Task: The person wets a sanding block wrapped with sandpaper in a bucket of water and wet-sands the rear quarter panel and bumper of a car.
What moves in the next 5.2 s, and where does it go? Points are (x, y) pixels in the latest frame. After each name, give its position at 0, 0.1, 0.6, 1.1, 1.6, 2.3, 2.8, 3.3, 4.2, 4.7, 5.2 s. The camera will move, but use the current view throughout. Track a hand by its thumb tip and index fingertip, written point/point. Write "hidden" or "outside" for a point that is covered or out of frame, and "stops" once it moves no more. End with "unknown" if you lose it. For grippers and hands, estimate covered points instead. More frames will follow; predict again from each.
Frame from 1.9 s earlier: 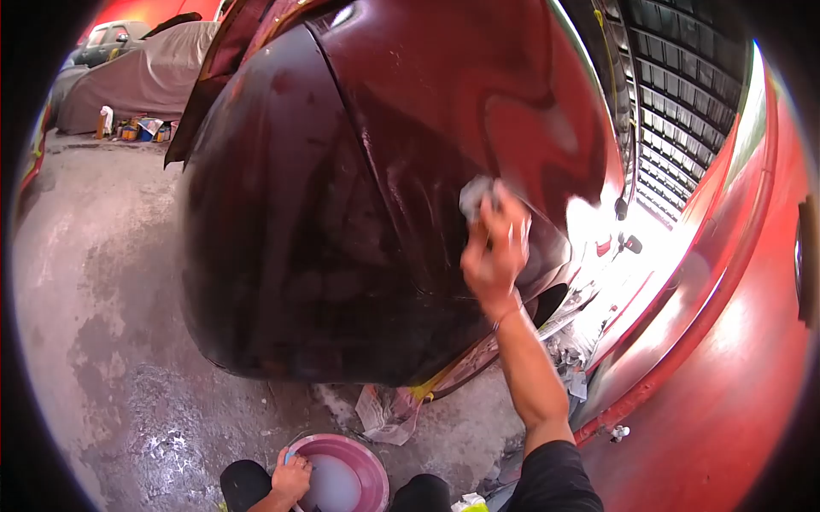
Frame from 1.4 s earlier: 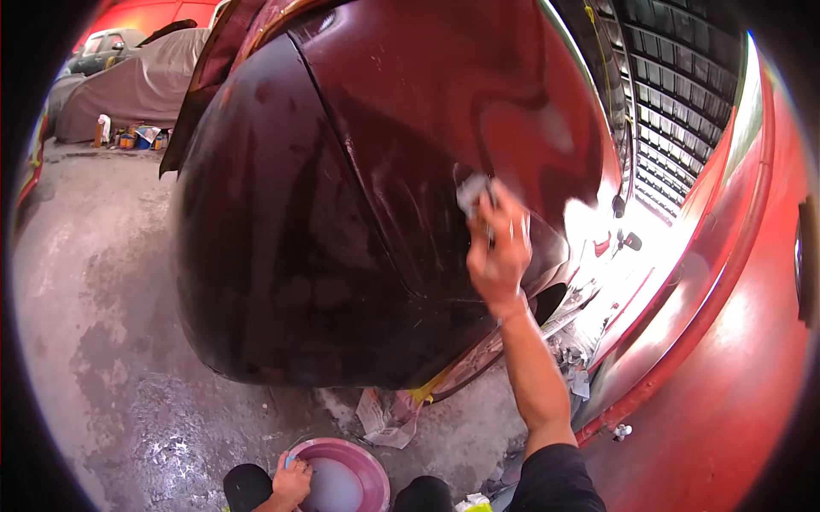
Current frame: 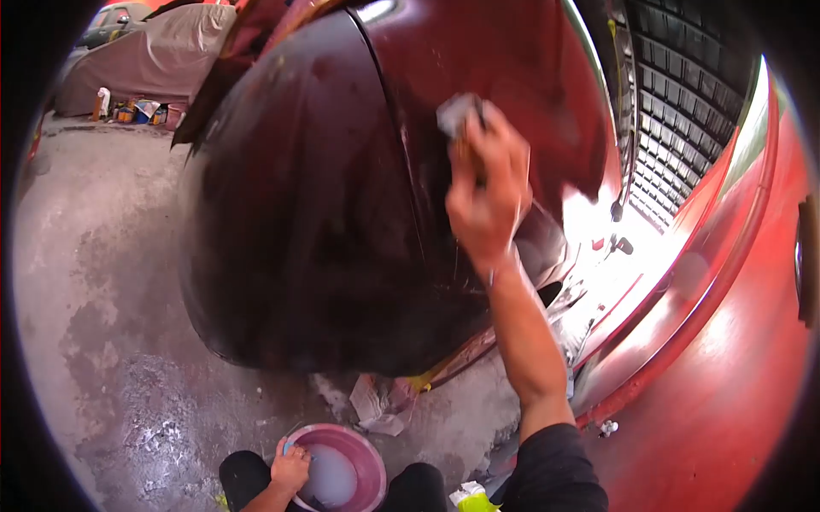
sanding block wrapped in grey sandpaper: (459, 118) (458, 153) (453, 272) (430, 143) (433, 158) (464, 223) (480, 210) (460, 277) (439, 235) (450, 200) (498, 305)
right hand: (459, 175)/(467, 148) (461, 204)/(466, 181) (450, 270)/(455, 256) (424, 194)/(435, 167) (419, 170)/(433, 142) (455, 224)/(465, 208) (473, 234)/(483, 217) (470, 291)/(465, 280) (444, 265)/(447, 249) (457, 234)/(463, 215) (477, 319)/(490, 312)

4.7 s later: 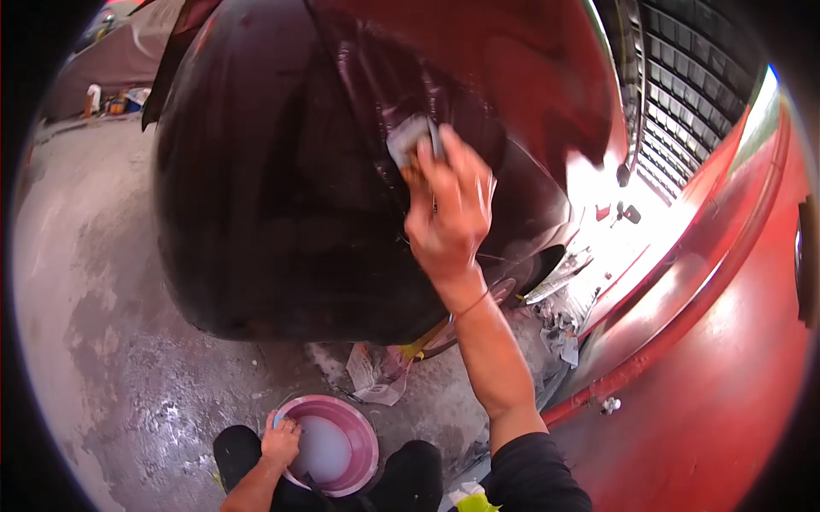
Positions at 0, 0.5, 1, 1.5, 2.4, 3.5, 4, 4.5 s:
sanding block wrapped in grey sandpaper: (414, 143) (487, 267) (322, 411) (308, 401) (352, 418) (483, 254) (503, 248) (489, 257)
small blue sponge: (278, 419) (276, 416) (295, 450) (295, 450) (295, 450) hidden hidden hidden
left hand: (295, 438)/(298, 426) (294, 438)/(299, 425) (309, 425)/(310, 409) (318, 410)/(293, 375) (355, 431)/(360, 409) (464, 260)/(498, 254) (480, 252)/(511, 249) (462, 264)/(496, 261)
right hand: (427, 183)/(428, 158) (463, 283)/(478, 274) (327, 403)/(314, 399) (305, 387)/(285, 385) (331, 411)/(318, 404) (311, 404)/(300, 403) (320, 401)/(312, 400) (321, 401)/(313, 397)

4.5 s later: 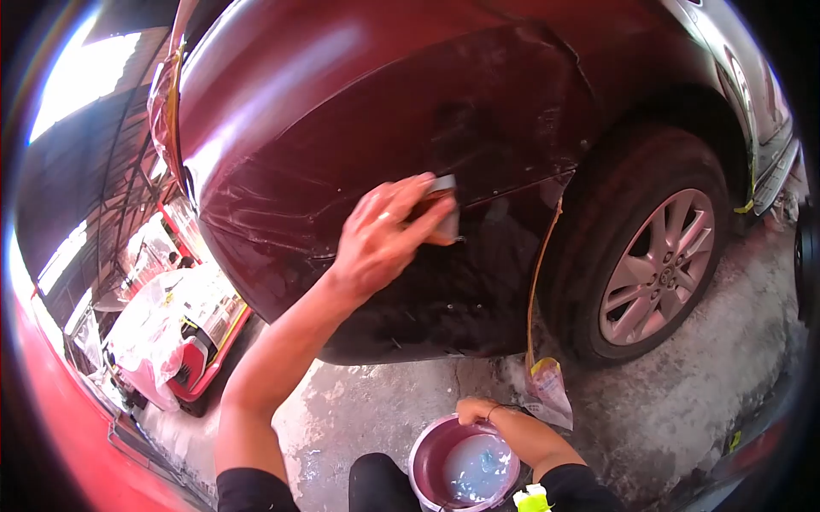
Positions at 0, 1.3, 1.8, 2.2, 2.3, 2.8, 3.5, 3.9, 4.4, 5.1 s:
sanding block wrapped in grey sandpaper: (441, 210) (410, 157) (277, 145) (249, 177) (303, 145) (293, 136) (252, 208) (251, 206) (249, 227) (382, 188)
left hand: (396, 244)/(432, 212) (376, 181)/(405, 148) (289, 153)/(296, 122) (266, 186)/(270, 151) (291, 164)/(300, 128) (277, 164)/(279, 130) (247, 214)/(252, 194) (267, 204)/(271, 185) (259, 233)/(262, 211) (349, 216)/(372, 186)

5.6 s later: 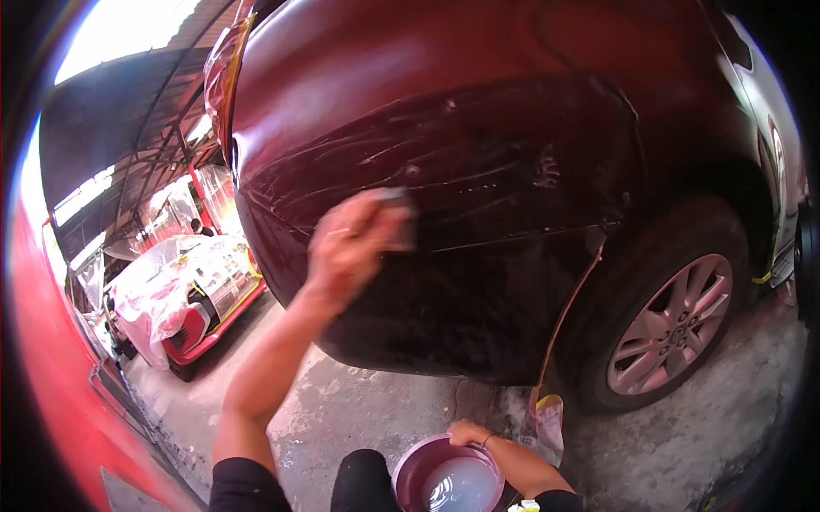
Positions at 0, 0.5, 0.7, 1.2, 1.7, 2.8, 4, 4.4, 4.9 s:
sanding block wrapped in grey sandpaper: (398, 219) (333, 190) (529, 120) (605, 129) (671, 105) (621, 119) (582, 193) (593, 207) (603, 198)
left hand: (380, 220)/(397, 202) (342, 199)/(350, 170) (499, 136)/(530, 107) (588, 136)/(620, 114) (641, 114)/(665, 96) (614, 121)/(640, 108) (563, 203)/(594, 187) (573, 206)/(604, 190) (586, 180)/(620, 168)

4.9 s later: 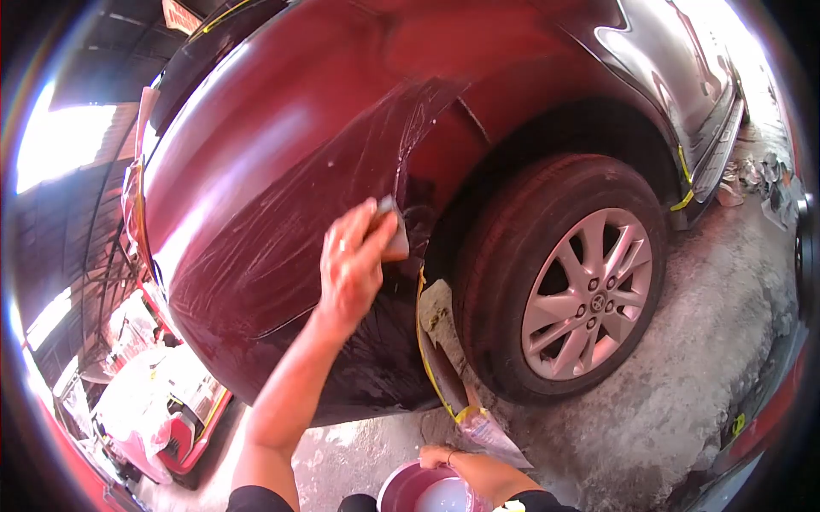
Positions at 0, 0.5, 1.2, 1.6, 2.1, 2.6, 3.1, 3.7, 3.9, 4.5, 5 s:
sanding block wrapped in grey sandpaper: (392, 229) (413, 117) (349, 173) (296, 203) (326, 178) (380, 161) (370, 207) (345, 277) (337, 284) (340, 285) (329, 234)
left hand: (376, 220)/(393, 197) (394, 142)/(411, 112) (341, 183)/(358, 152) (302, 203)/(310, 175) (316, 190)/(328, 161) (356, 193)/(375, 163) (342, 234)/(362, 207) (330, 292)/(348, 269) (316, 304)/(334, 282) (324, 307)/(339, 279) (307, 264)/(318, 237)

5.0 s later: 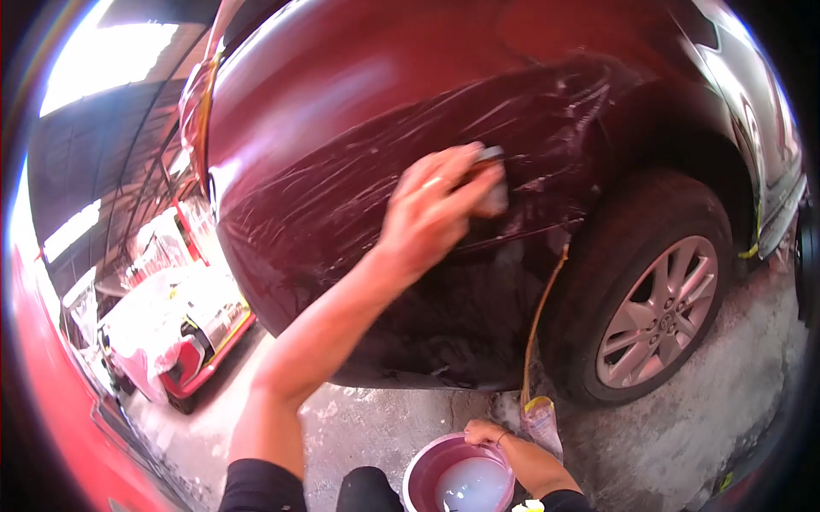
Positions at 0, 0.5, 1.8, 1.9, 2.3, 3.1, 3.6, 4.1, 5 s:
sanding block wrapped in grey sandpaper: (489, 182) (426, 111) (447, 249) (461, 242) (492, 225) (421, 477) (459, 473) (467, 466) hidden
left hand: (446, 209)/(479, 181) (401, 140)/(424, 105) (409, 274)/(438, 245) (424, 269)/(457, 244) (464, 246)/(489, 220) (425, 468)/(424, 459) (433, 465)/(438, 470) (393, 199)/(342, 164) (462, 450)/(459, 429)
right hand: (472, 445)/(472, 444) (472, 445)/(471, 445) (473, 445)/(469, 442) (475, 445)/(470, 442) (473, 443)/(469, 439) (436, 461)/(444, 447) (457, 484)/(464, 469) (465, 473)/(475, 462) (482, 483)/(477, 476)

